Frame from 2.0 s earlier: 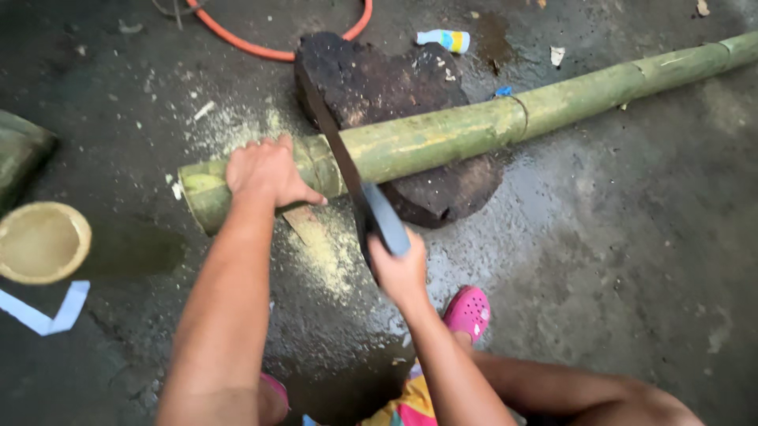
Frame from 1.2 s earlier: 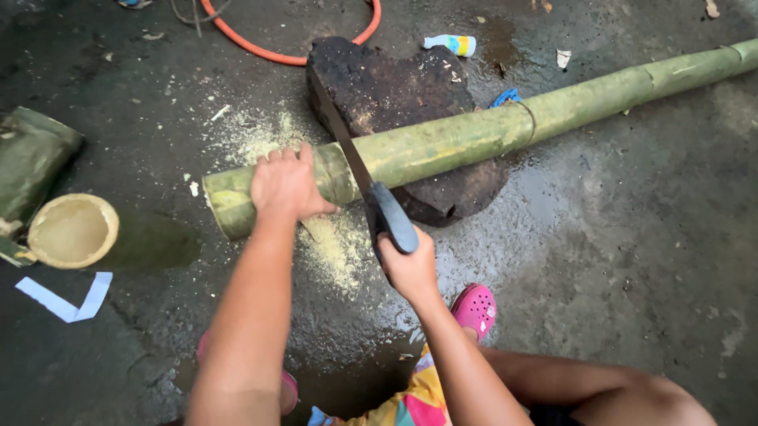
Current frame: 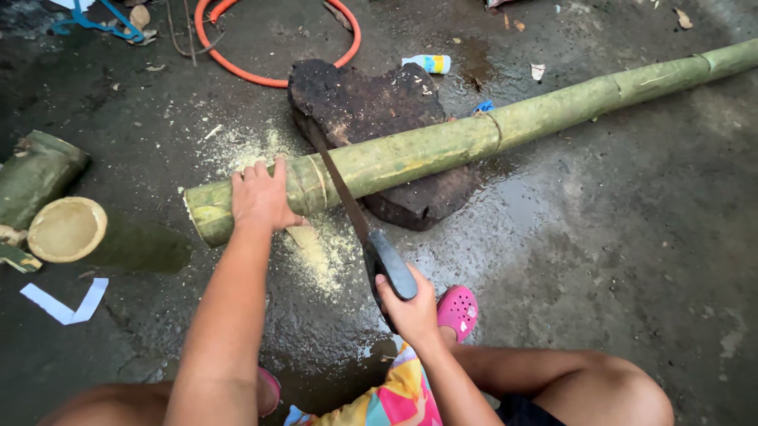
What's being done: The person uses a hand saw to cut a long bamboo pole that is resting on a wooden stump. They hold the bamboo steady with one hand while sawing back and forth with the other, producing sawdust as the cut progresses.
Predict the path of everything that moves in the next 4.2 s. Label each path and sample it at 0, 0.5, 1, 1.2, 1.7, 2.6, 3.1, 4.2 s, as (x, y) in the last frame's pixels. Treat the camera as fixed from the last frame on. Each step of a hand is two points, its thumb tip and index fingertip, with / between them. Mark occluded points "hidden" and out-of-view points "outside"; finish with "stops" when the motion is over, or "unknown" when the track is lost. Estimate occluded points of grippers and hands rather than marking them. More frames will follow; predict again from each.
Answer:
hand saw with grey handle: (361, 228) (350, 218) (347, 231) (354, 240) (310, 157) (335, 207) (342, 222) (318, 169)
long green bamboo pole: (450, 144) (445, 145) (438, 139) stops
right hand: (378, 279)/(382, 279) (368, 267)/(371, 268) (366, 287)/(369, 281) (380, 301)/(385, 297) (328, 196)/(332, 202) (357, 263)/(360, 265) (363, 281)/(365, 282) (334, 205)/(336, 211)

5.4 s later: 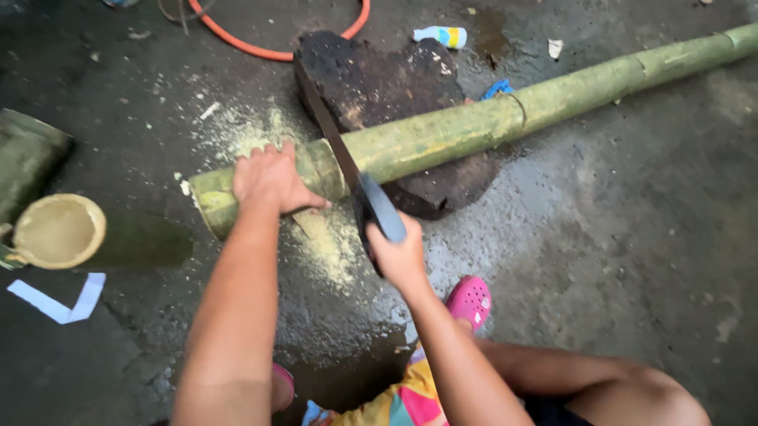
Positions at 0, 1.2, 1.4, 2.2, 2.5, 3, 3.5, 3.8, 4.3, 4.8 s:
hand saw with grey handle: (352, 178) (386, 235) (376, 213) (374, 217) (373, 203) (351, 164) (361, 183) (349, 152) (371, 214) (351, 163)
left hand: (328, 215)/(283, 149) (333, 213)/(287, 149) (332, 207)/(287, 150) (327, 202)/(288, 146) (328, 197)/(286, 145) (325, 195)/(284, 140) (329, 205)/(286, 140) (332, 214)/(293, 148) stops
right hand: (371, 226)/(374, 232) (413, 305)/(414, 304) (402, 270)/(405, 278) (395, 277)/(397, 283) (398, 260)/(398, 266) (372, 215)/(375, 220) (383, 236)/(385, 247) (369, 197)/(371, 205) (396, 274)/(396, 277) (371, 209)/(375, 214)

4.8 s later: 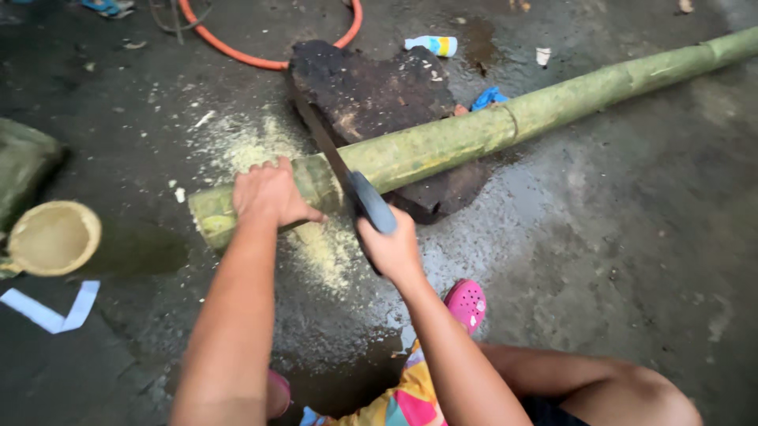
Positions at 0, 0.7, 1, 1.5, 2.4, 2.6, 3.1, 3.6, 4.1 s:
hand saw with grey handle: (341, 173) (335, 165) (361, 218) (336, 162) (331, 156) (332, 159) (362, 217) (352, 195) (351, 182)
right hand: (361, 218)/(365, 223) (357, 201)/(360, 211) (387, 276)/(390, 287) (356, 205)/(359, 213) (353, 199)/(355, 206) (356, 204)/(358, 215) (386, 273)/(391, 273) (374, 249)/(379, 256) (374, 228)/(377, 237)

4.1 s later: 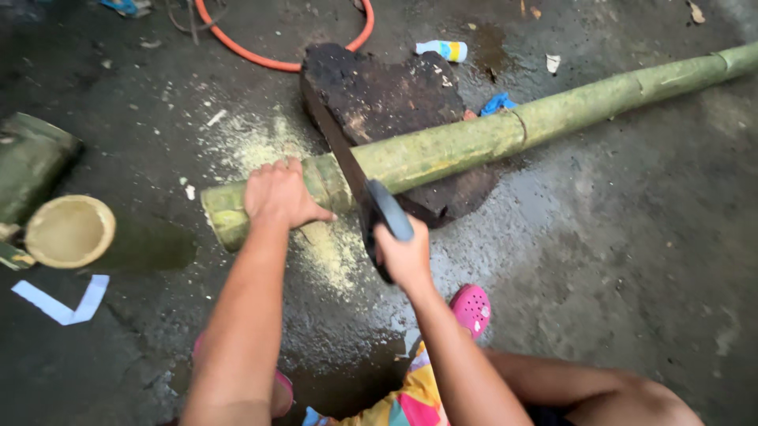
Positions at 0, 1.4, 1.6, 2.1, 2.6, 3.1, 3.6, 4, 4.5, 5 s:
hand saw with grey handle: (356, 181) (404, 182) (403, 181) (405, 183) (386, 201) (391, 240) (386, 246) (375, 218) (365, 204) (365, 202)
long green bamboo pole: (473, 142) (482, 139) (482, 139) (478, 138) (489, 150) (488, 149) (483, 147) stops
left hand: (333, 220)/(285, 165) (343, 176)/(279, 131) (340, 156)/(269, 123) (282, 143)/(272, 152) (341, 243)/(312, 170) (339, 232)/(304, 172) (337, 233)/(302, 172) (339, 235)/(301, 174) (334, 233)/(300, 173) (333, 228)/(297, 170)
right hand: (378, 227)/(381, 236) (419, 231)/(421, 236) (419, 232)/(421, 238) (420, 233)/(421, 232) (403, 241)/(411, 245) (413, 291)/(417, 294) (407, 304)/(414, 310) (389, 272)/(393, 266) (385, 257)/(389, 254) (387, 255)/(389, 250)

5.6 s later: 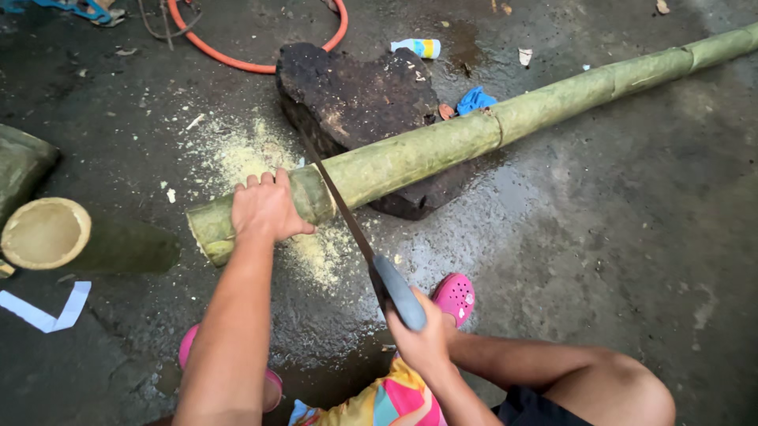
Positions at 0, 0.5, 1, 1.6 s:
hand saw with grey handle: (365, 248) (324, 165) (361, 239) (339, 196)
right hand: (387, 306)/(392, 302) (347, 207)/(348, 201) (386, 295)/(388, 285) (361, 246)/(364, 238)

